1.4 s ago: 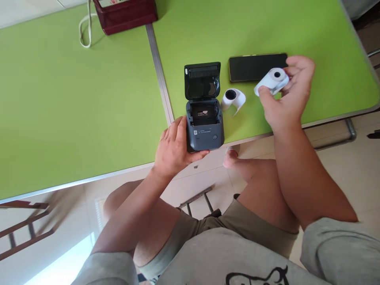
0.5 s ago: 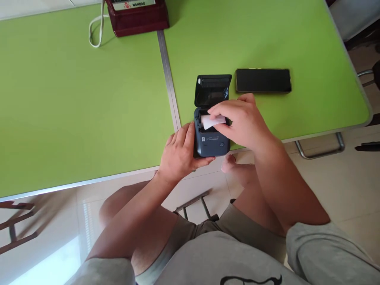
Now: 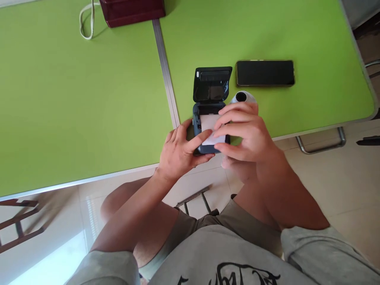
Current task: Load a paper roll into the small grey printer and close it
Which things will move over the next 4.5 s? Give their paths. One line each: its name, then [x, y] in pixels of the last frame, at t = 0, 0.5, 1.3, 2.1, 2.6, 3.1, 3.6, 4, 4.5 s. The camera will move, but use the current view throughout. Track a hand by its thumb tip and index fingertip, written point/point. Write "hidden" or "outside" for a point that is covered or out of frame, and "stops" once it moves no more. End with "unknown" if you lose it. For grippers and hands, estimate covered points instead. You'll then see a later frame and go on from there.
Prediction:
white paper roll with narrow core: [211, 127] [213, 129] [213, 135] stops
left hand: [214, 155]/[207, 130] [213, 155]/[207, 133] [212, 154]/[203, 122] [213, 157]/[193, 116] [213, 154]/[193, 118] [176, 135]/[173, 110] [175, 133]/[173, 112] [169, 115]/[169, 130] [173, 126]/[172, 137]
right hand: [217, 134]/[216, 136] [238, 100]/[248, 75] [217, 124]/[240, 130] [221, 119]/[237, 133] stops

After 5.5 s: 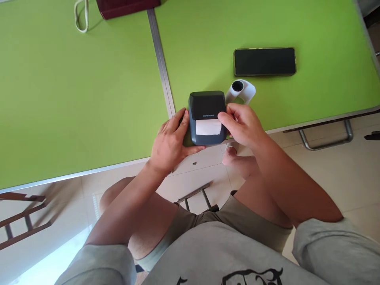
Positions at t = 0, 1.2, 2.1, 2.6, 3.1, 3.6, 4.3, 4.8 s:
white paper roll with narrow core: [208, 127] [209, 112] [273, 78] [264, 84] stops
white paper roll with wide black core: [239, 91] [239, 91] [239, 91] [239, 91] [237, 92] [222, 102] [212, 97] [201, 105]
left hand: [207, 149]/[192, 110] [209, 148]/[189, 110] [209, 150]/[189, 110] [208, 149]/[191, 110] [208, 151]/[191, 111] [206, 149]/[190, 111] [204, 148]/[189, 110] [201, 117]/[196, 102]
right hand: [214, 115]/[232, 124] [214, 113]/[204, 106] [258, 91]/[264, 81] [246, 97]/[249, 79] [228, 98]/[237, 77] [221, 113]/[211, 89] [214, 101]/[216, 95] [203, 112]/[207, 107]

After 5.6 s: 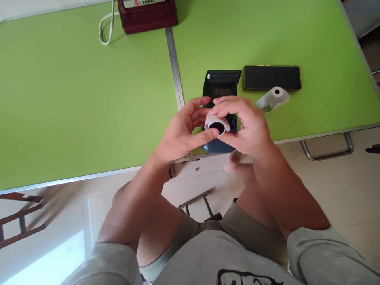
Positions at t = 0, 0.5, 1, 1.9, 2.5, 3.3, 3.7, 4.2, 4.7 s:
white paper roll with wide black core: [217, 126] [221, 108] [219, 121] [224, 134] [224, 134] [224, 134] [224, 134] [221, 122] [267, 104]
left hand: [220, 131]/[215, 102] [207, 123]/[199, 110] [204, 118]/[197, 108] [222, 119]/[215, 104] [219, 132]/[211, 104] [217, 157]/[205, 117] [216, 154]/[202, 117] stops
right hand: [214, 125]/[216, 121] [223, 116]/[223, 114] [227, 127]/[230, 131] [227, 117]/[235, 109] [224, 114]/[240, 120] [223, 129]/[240, 119] [231, 100]/[234, 103] [226, 121]/[216, 113] [249, 103]/[254, 104]

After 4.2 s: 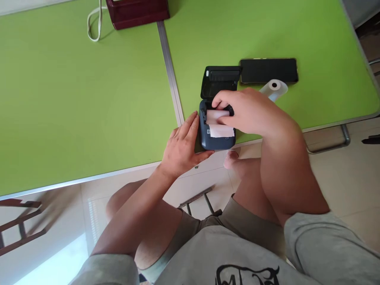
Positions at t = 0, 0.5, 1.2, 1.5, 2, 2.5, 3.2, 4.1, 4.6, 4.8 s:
white paper roll with narrow core: [273, 89] [273, 89] [273, 89] [273, 89] [271, 89] [264, 91] [214, 116] [216, 132] [219, 130] [214, 131]
white paper roll with wide black core: [218, 119] [264, 98] [246, 98] [254, 96] stops
left hand: [213, 152]/[200, 115] [212, 151]/[200, 114] [211, 151]/[201, 114] [211, 151]/[201, 113] [211, 151]/[200, 113] [209, 150]/[209, 120] [219, 157]/[207, 123] [208, 105]/[207, 91] [212, 109]/[211, 96] [213, 111]/[211, 99]
right hand: [223, 118]/[212, 109] [246, 98]/[251, 99] [239, 105]/[246, 91] [248, 110]/[257, 87] [258, 94]/[272, 67] [254, 101]/[286, 75] [219, 116]/[216, 119] [222, 133]/[222, 138] [225, 130]/[225, 126] [224, 128]/[221, 132]

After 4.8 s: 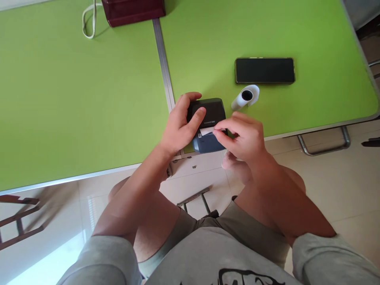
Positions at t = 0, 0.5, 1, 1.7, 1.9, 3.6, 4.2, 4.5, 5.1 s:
white paper roll with narrow core: [207, 131] [208, 133] [209, 133] [209, 133] [209, 133] [291, 86] [278, 85] stops
white paper roll with wide black core: [245, 97] [245, 97] [245, 97] [245, 97] [245, 97] [245, 97] [245, 97] [246, 102] [211, 107]
left hand: [205, 110]/[204, 98] [206, 115]/[207, 100] [206, 118]/[202, 97] [210, 156]/[192, 117] [210, 156]/[193, 118] [213, 153]/[188, 116] stops
right hand: [216, 129]/[214, 133] [215, 137]/[216, 143] [213, 118]/[233, 121] [222, 107]/[232, 125] [215, 119]/[231, 126] [271, 89]/[281, 85] [241, 104]/[236, 90] [233, 106]/[235, 91] [215, 116]/[209, 98]

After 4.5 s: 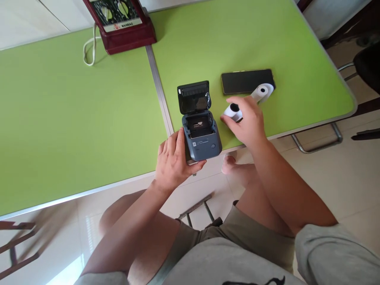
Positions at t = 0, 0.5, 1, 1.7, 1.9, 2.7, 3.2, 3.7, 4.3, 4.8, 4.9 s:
white paper roll with wide black core: [233, 111] [202, 118] [198, 124] [202, 132] [206, 141] [207, 141] [207, 141] [207, 141] [207, 141] [207, 141] [203, 131]
left hand: [206, 160]/[183, 127] [207, 160]/[182, 128] [207, 160]/[184, 129] [205, 163]/[200, 137] [205, 162]/[200, 138] [211, 161]/[188, 128] stops
right hand: [224, 115]/[223, 101] [207, 125]/[200, 110] [202, 123]/[201, 125] unknown

